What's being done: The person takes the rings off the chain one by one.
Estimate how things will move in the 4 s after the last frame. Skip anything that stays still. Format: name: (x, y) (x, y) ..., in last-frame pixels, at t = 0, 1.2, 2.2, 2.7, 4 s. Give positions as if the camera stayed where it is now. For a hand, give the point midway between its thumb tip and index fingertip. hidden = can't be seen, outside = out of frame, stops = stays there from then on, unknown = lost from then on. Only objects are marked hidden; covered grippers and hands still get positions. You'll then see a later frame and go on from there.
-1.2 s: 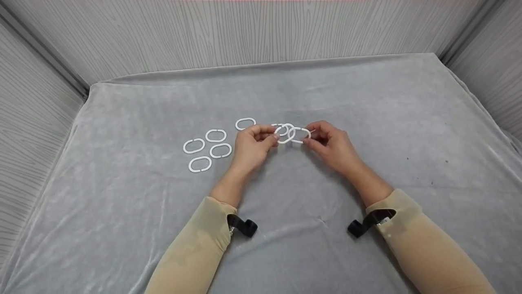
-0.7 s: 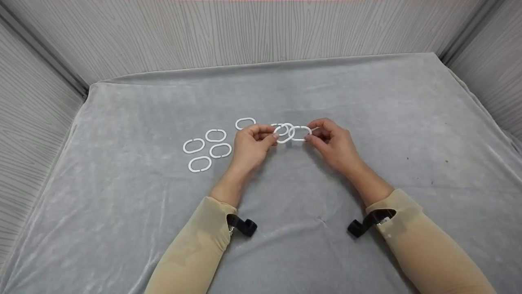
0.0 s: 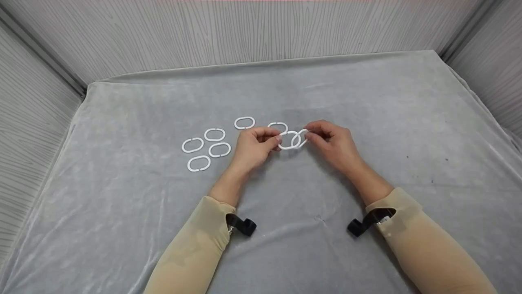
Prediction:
white plastic C-ring: (289, 140) (293, 151) (293, 152) (292, 151) (290, 155)

